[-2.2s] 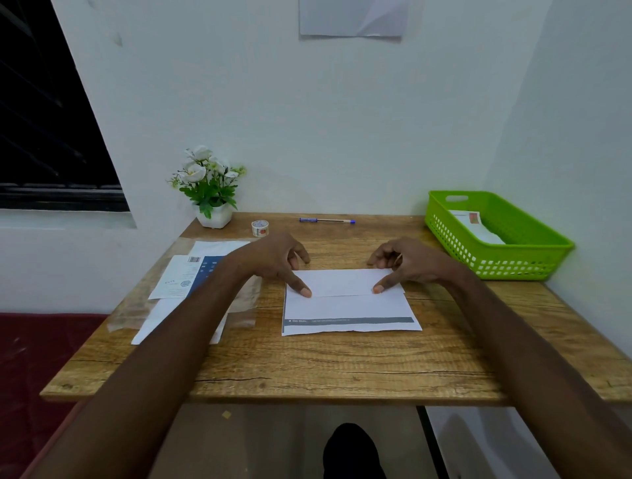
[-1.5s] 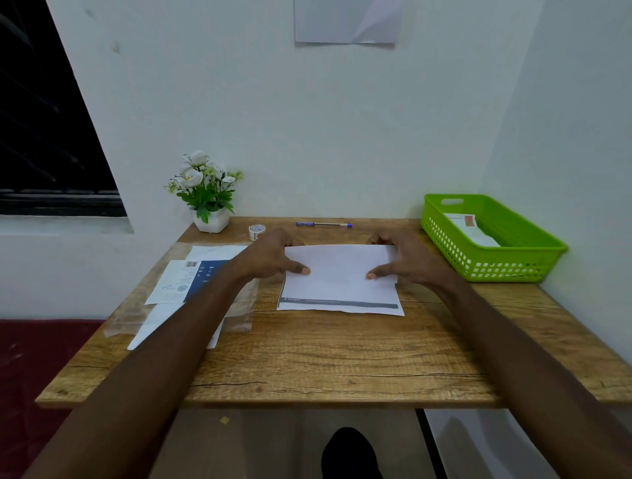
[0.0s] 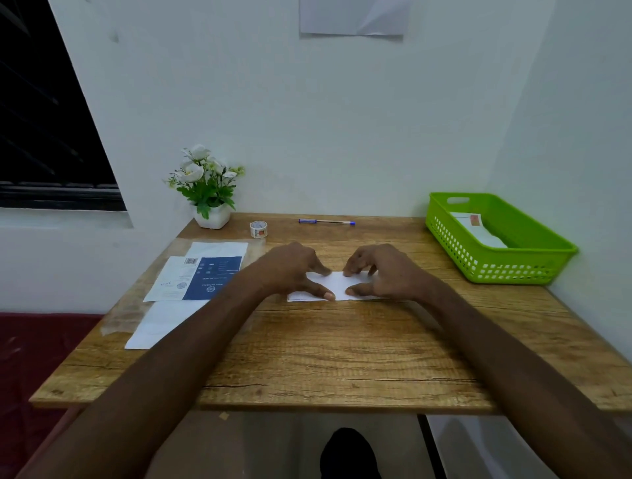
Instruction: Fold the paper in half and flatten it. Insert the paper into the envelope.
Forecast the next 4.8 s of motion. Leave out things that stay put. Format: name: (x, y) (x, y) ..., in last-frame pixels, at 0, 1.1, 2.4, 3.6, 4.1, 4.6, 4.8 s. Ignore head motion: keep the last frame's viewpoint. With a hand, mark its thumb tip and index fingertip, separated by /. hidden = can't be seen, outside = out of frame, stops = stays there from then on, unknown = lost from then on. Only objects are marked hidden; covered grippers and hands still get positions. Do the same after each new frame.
long white envelope: (178, 308) (178, 308) (178, 308) (178, 308) (178, 308) (147, 334) (132, 347)
left hand: (333, 294)/(328, 266) (292, 294)/(284, 274) (289, 269)/(277, 264) (146, 353)/(159, 332) (150, 360)/(168, 322) (140, 393)/(135, 348) (125, 418)/(120, 393)
right hand: (347, 291)/(348, 275) (389, 283)/(395, 274) (303, 280)/(306, 268) (189, 351)/(191, 332) (189, 342)/(193, 337) (148, 383)/(158, 377) (110, 408)/(127, 403)

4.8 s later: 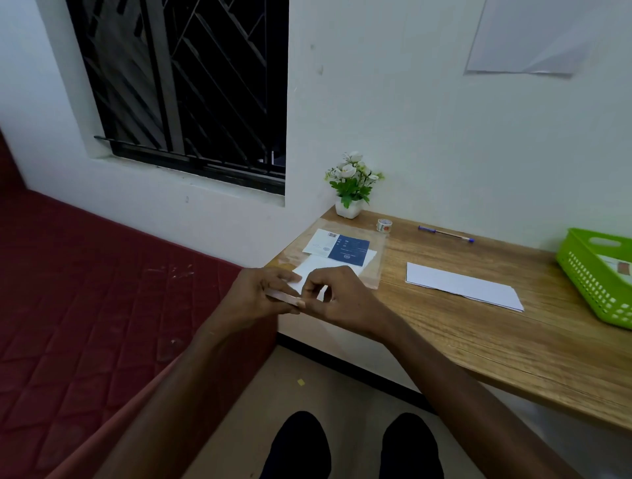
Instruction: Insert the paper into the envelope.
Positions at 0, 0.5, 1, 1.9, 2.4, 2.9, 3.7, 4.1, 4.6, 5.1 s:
long white envelope: (314, 267) (291, 292) (256, 313) (340, 283) (372, 274) (402, 256) (420, 253) (421, 251) (420, 247) (432, 251)
left hand: (298, 310)/(300, 293) (247, 305)/(248, 310) (193, 302)/(186, 317) (316, 274)/(316, 248) (357, 250)/(378, 246) (395, 230)/(415, 225) (428, 282)/(438, 225) (429, 281)/(439, 228) (431, 277)/(441, 224) (440, 282)/(458, 228)
right hand: (298, 297)/(303, 300) (269, 301)/(265, 279) (234, 292)/(228, 286) (351, 244)/(355, 242) (418, 244)/(421, 240) (466, 246)/(461, 242) (470, 260)/(464, 250) (467, 261)/(490, 250) (475, 246)/(464, 242) (484, 213)/(441, 229)

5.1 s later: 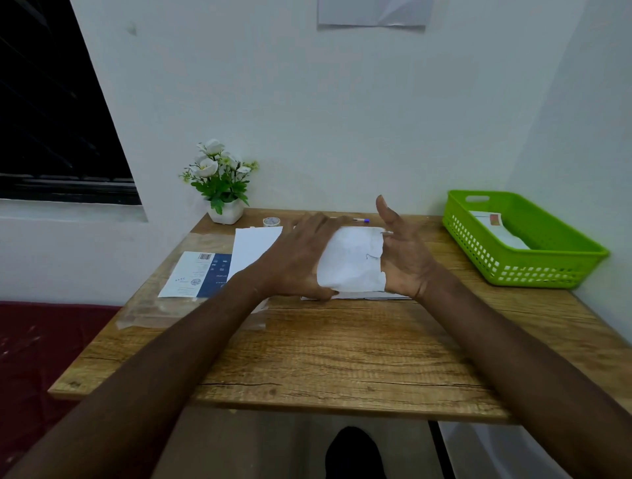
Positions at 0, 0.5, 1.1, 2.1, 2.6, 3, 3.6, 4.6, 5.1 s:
white sheet of paper: (363, 295) (363, 295) (363, 295) (367, 281) (376, 269) (398, 242) (384, 232) (357, 248) (356, 249)
long white envelope: (320, 260) (324, 265) (308, 254) (287, 251) (280, 245) (276, 243) (277, 243) (291, 250) (293, 251)
left hand: (338, 292)/(345, 222) (339, 296)/(353, 225) (323, 284)/(327, 221) (308, 270)/(306, 222) (302, 264)/(293, 215) (300, 262)/(291, 216) (300, 263)/(290, 216) (308, 275)/(312, 218) (311, 275)/(314, 219)
right hand: (366, 202)/(325, 229) (367, 213)/(331, 228) (362, 216)/(337, 232) (402, 292)/(407, 271) (412, 264)/(407, 253) (434, 240)/(434, 226) (421, 234)/(420, 222) (391, 243)/(392, 230) (376, 239)/(381, 235)

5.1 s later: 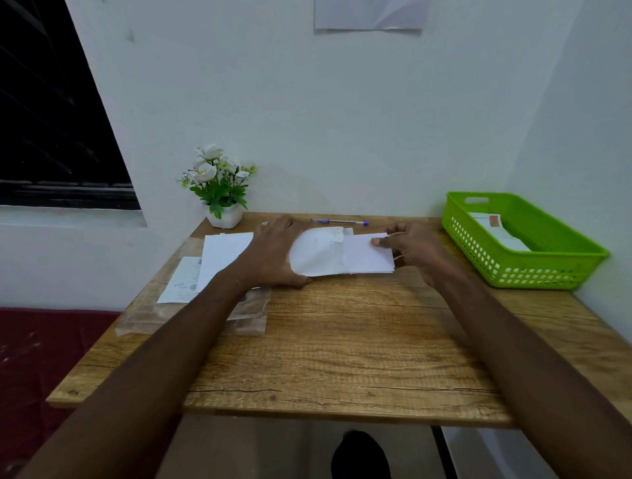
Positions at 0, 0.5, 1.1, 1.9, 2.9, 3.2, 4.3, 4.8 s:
long white envelope: (292, 255) (296, 256) (303, 259) (306, 267) (316, 271) (320, 277) (355, 256) (352, 269)
left hand: (310, 279)/(312, 223) (315, 281)/(317, 224) (323, 285)/(322, 223) (325, 292)/(329, 232) (342, 302)/(348, 231) (347, 313)/(351, 238) (331, 270)/(338, 257) (317, 281)/(341, 274)
right hand: (375, 242)/(380, 238) (376, 248)/(380, 244) (362, 253)/(358, 252) (354, 266)/(340, 264) (350, 250)/(347, 245) (350, 266)/(349, 253) (391, 261)/(391, 253) (381, 278)/(385, 287)

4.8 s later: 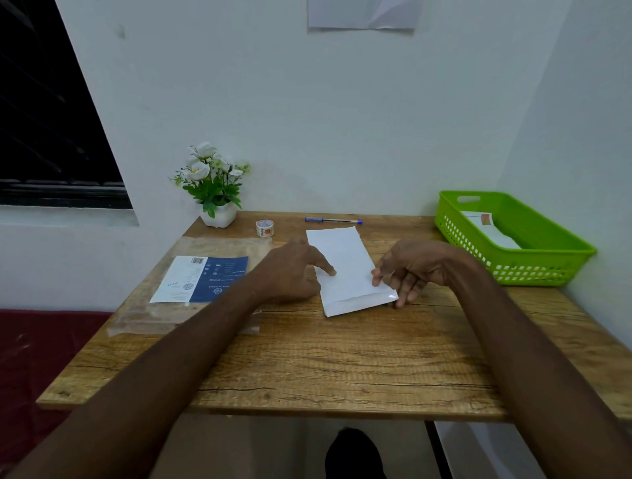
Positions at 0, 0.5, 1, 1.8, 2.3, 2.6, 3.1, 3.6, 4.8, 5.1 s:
long white envelope: (347, 268) (347, 270) (348, 270) (347, 270) (348, 269) (348, 268) (351, 280) (342, 293) (337, 304) (354, 320)
left hand: (312, 280)/(335, 272) (321, 284)/(339, 280) (339, 303)/(341, 290) (325, 307)/(336, 296) (330, 307)/(337, 284) (340, 307)/(344, 281) (317, 259)/(299, 238) (329, 286)/(314, 262) (321, 295)/(321, 254) (328, 291)/(326, 266)
right hand: (375, 276)/(379, 285) (368, 298)/(370, 294) (375, 312)/(376, 303) (389, 313)/(391, 302) (365, 277)/(380, 275) (352, 283)/(376, 270) (382, 296)/(371, 268) (385, 296)/(358, 261) (366, 268)/(360, 254) (345, 279)/(333, 255)

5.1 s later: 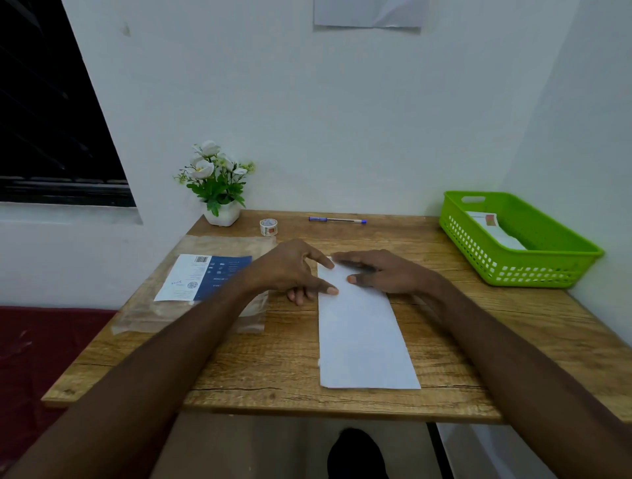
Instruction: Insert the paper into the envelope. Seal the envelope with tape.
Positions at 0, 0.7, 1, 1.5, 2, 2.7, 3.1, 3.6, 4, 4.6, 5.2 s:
small roll of tape: (269, 227) (269, 227) (269, 227) (266, 227) (264, 226) (273, 225) (284, 232) (288, 234) (290, 233) (295, 233) (296, 233)
left hand: (333, 291)/(330, 266) (329, 276)/(326, 255) (325, 269)/(317, 263) (272, 226)/(272, 221) (235, 235)/(235, 227) (254, 230)/(253, 220) (283, 232)/(278, 229) (281, 228)/(278, 228) (279, 226)/(277, 228) (285, 226)/(282, 229) (279, 223)/(280, 225)
right hand: (350, 279)/(337, 254) (345, 282)/(338, 241) (353, 276)/(349, 240) (310, 245)/(306, 231) (260, 226)/(269, 224) (275, 227)/(277, 230) (281, 237)/(289, 241) (289, 247)/(299, 243) (293, 250)/(298, 241) (296, 249)/(304, 244) (299, 248)/(305, 244)

